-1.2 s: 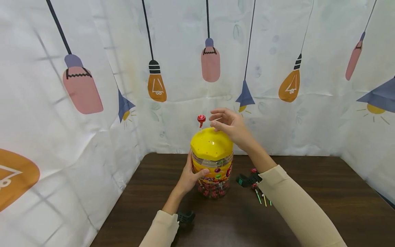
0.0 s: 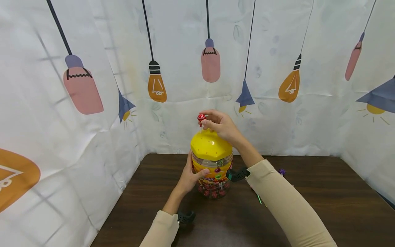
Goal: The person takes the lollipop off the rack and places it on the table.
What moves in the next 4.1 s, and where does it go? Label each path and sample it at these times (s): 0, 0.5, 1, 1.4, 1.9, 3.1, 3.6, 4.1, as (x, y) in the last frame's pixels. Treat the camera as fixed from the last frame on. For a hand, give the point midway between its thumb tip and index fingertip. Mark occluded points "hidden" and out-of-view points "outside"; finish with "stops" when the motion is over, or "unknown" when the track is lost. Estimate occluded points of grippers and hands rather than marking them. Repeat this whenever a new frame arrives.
red lollipop with white stick: (201, 119) (203, 113) (214, 119) (228, 127) (248, 141) (296, 166) (296, 174) (295, 181)
right hand: (194, 118) (197, 111) (208, 116) (222, 125) (243, 138) (292, 165) (293, 172) (292, 179)

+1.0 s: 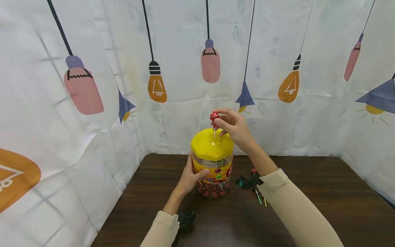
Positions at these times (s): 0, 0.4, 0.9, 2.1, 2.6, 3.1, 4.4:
red lollipop with white stick: (214, 119) (228, 127) (248, 141) (295, 166) (296, 174) (295, 181) (295, 186)
right hand: (208, 116) (222, 125) (243, 138) (291, 165) (293, 172) (292, 179) (294, 183)

